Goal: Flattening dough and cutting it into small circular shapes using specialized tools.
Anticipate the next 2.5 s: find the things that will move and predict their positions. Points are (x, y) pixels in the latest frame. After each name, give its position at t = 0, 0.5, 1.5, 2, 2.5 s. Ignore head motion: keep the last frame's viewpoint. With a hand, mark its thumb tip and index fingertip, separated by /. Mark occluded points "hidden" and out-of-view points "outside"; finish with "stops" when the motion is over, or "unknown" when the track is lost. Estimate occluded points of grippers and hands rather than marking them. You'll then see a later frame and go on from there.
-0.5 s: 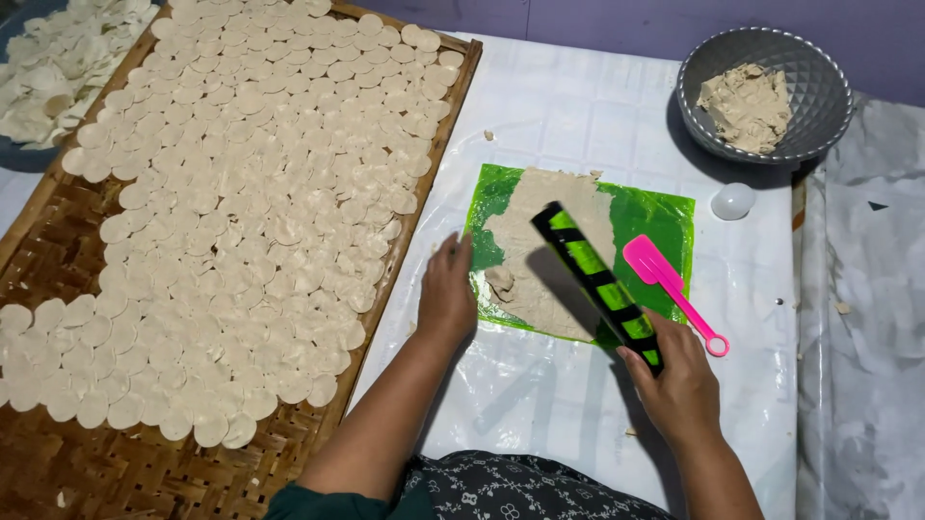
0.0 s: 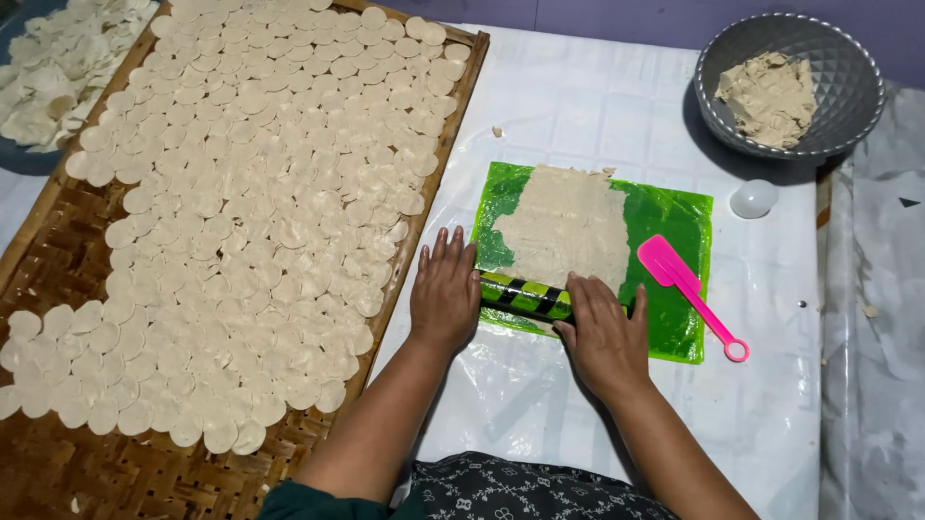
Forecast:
green and black striped rolling pin: (526, 298) (532, 246) (521, 281) (529, 302) (520, 337)
left hand: (474, 273)/(471, 242) (490, 184)/(473, 155) (470, 255)/(458, 214) (483, 259)/(480, 220) (472, 343)/(471, 299)
right hand: (560, 325)/(568, 278) (568, 204)/(579, 182) (561, 271)/(582, 241) (579, 269)/(594, 243) (557, 359)/(578, 316)

